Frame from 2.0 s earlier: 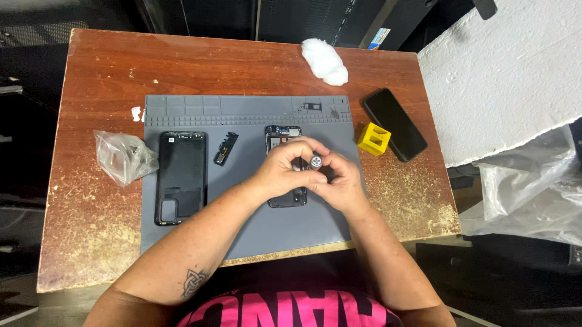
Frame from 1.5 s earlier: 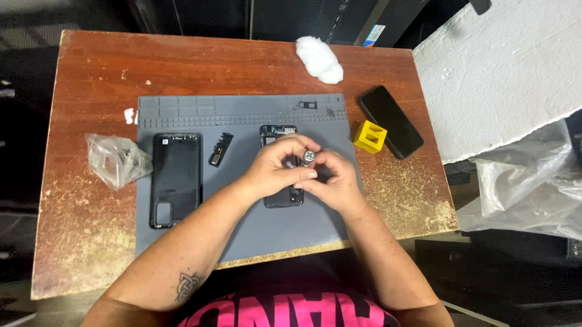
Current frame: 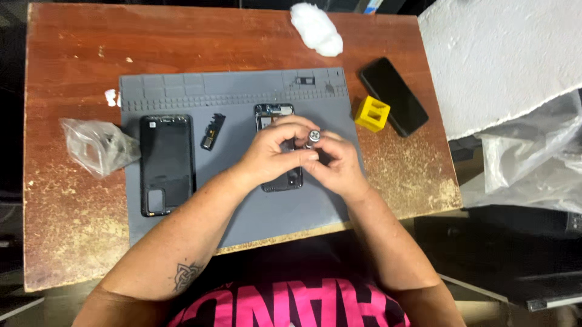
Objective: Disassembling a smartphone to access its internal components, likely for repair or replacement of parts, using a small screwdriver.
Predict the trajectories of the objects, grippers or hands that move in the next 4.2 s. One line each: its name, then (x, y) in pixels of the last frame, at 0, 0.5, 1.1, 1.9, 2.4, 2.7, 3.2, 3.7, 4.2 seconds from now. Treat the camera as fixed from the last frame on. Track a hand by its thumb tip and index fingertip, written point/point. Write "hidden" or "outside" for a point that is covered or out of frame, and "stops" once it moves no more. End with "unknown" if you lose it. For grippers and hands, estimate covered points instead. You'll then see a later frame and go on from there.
small silver precision screwdriver: (312, 139) (312, 137) (324, 143) (323, 91) (327, 94) (327, 97) (320, 125) (311, 141) (307, 142)
left hand: (317, 158)/(310, 146) (314, 154)/(310, 140) (296, 156)/(303, 146) (262, 96)/(261, 93) (258, 97)/(260, 95) (258, 96)/(259, 94) (260, 106)/(265, 107) (278, 153)/(290, 150) (271, 150)/(285, 143)
right hand: (294, 160)/(304, 151) (298, 160)/(304, 147) (304, 155)/(310, 137) (299, 101)/(308, 94) (306, 104)/(314, 92) (304, 109)/(312, 97) (301, 138)/(306, 116) (295, 158)/(294, 144) (290, 160)/(290, 146)

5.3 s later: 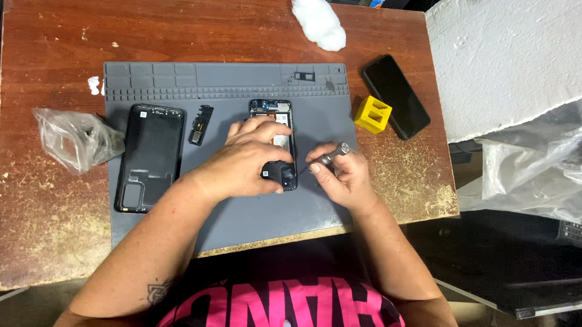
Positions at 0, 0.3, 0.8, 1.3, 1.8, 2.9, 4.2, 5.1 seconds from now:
small silver precision screwdriver: (328, 156) (327, 157) (325, 158) (326, 158) (322, 161) (318, 160) (314, 160) (313, 148)
left hand: (280, 193)/(290, 164) (280, 193)/(289, 166) (280, 193)/(287, 166) (280, 194)/(288, 166) (280, 193)/(287, 166) (320, 171)/(323, 166) (317, 178)/(309, 163) (313, 168)/(308, 155)
right hand: (313, 162)/(313, 153) (310, 162)/(309, 154) (306, 163)/(306, 155) (306, 163)/(306, 155) (302, 167)/(302, 157) (299, 175)/(302, 168) (293, 182)/(303, 164) (293, 175)/(302, 159)

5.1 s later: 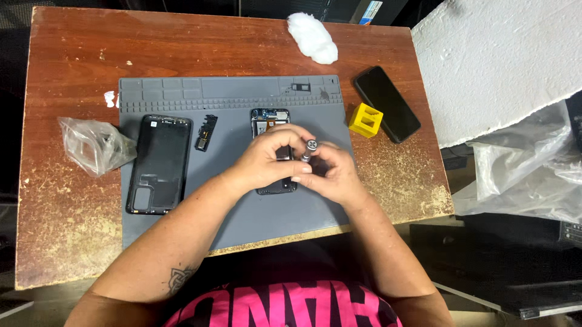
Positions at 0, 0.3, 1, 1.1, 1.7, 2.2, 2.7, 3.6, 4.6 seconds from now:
small silver precision screwdriver: (309, 151) (312, 148) (328, 153) (328, 153) (331, 150) (333, 153) (320, 167) (316, 171) (311, 176)
left hand: (310, 169)/(305, 157) (309, 165)/(308, 143) (293, 172)/(298, 164) (292, 171)/(295, 167) (245, 105)/(247, 103) (239, 102)/(243, 99) (261, 130)/(263, 127) (263, 132)/(264, 128) (315, 194)/(307, 180)
right hand: (291, 176)/(299, 161) (294, 170)/(298, 162) (311, 165)/(312, 146) (311, 165)/(313, 146) (313, 158)/(315, 144) (317, 157)/(318, 145) (303, 179)/(301, 168) (297, 183)/(295, 174) (293, 197)/(299, 179)

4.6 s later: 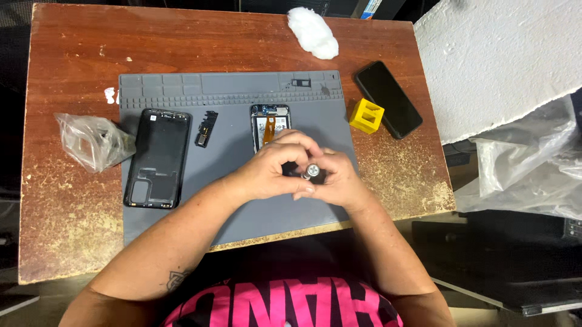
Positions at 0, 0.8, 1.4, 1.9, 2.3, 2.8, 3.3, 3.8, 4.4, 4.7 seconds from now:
small silver precision screwdriver: (311, 172) (318, 169) (312, 168) (314, 169) (308, 167) (308, 167) (317, 162) (325, 163) (331, 161) (326, 160)
left hand: (315, 189)/(308, 176) (317, 182)/(321, 173) (315, 181)/(320, 174) (315, 181)/(316, 174) (316, 189)/(308, 170) (315, 187)/(312, 168) (312, 177)/(309, 163) (291, 176)/(298, 167) (247, 106)/(248, 108) (243, 100)/(243, 100)
right hand: (293, 192)/(299, 174) (293, 185)/(295, 179) (298, 186)/(302, 177) (292, 185)/(292, 177) (294, 187)/(299, 172) (292, 188)/(297, 174) (292, 187)/(298, 170) (299, 182)/(304, 162) (305, 170)/(313, 154) (300, 171)/(307, 154)

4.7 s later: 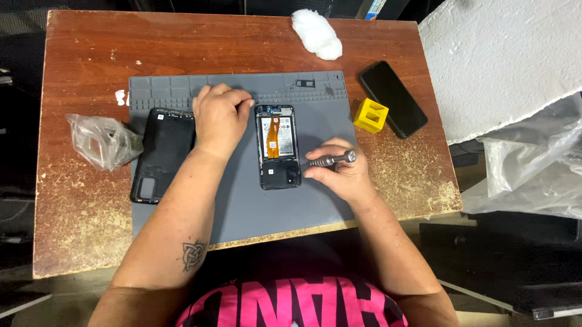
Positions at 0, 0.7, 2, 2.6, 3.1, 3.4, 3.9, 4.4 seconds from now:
small silver precision screwdriver: (329, 160) (320, 165) (306, 169) (298, 176) (296, 173) (291, 162) (290, 171) (303, 171)
left hand: (248, 102)/(248, 102) (263, 118)/(260, 117) (266, 124)/(262, 123) (280, 152)/(288, 146) (295, 189)/(298, 180) (302, 187)/(288, 168) (296, 190)/(309, 183) (296, 188)/(303, 180)
right hand: (304, 171)/(311, 154) (297, 180)/(298, 171) (284, 183)/(286, 173) (272, 193)/(278, 178) (278, 193)/(288, 185) (281, 186)/(295, 182) (275, 183)/(275, 181) (285, 185)/(295, 183)

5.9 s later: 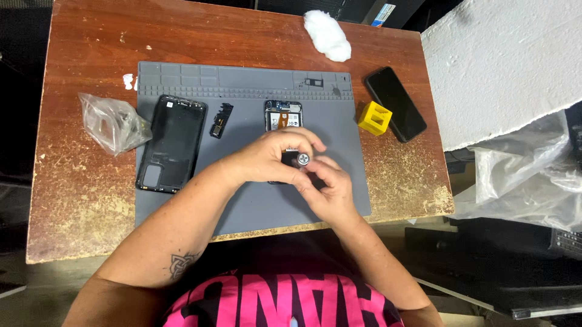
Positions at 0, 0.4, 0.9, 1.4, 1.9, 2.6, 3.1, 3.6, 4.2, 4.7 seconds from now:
small silver precision screwdriver: (301, 160) (315, 161) (328, 162) (342, 153) (334, 154) (324, 157) (304, 168) (303, 170) stops
left hand: (310, 184)/(307, 166) (305, 169)/(313, 159) (298, 177)/(302, 173) (272, 110)/(272, 110) (262, 91)/(263, 91) (267, 130)/(269, 129) (257, 139)/(263, 136) (259, 139)/(264, 136) (259, 138)/(265, 137) (269, 144)/(277, 139)
right hand: (293, 176)/(302, 173) (303, 173)/(304, 172) (319, 170)/(316, 161) (330, 158)/(329, 152) (325, 159)/(327, 151) (313, 164)/(313, 154) (291, 177)/(291, 164) (290, 177)/(288, 167) stops

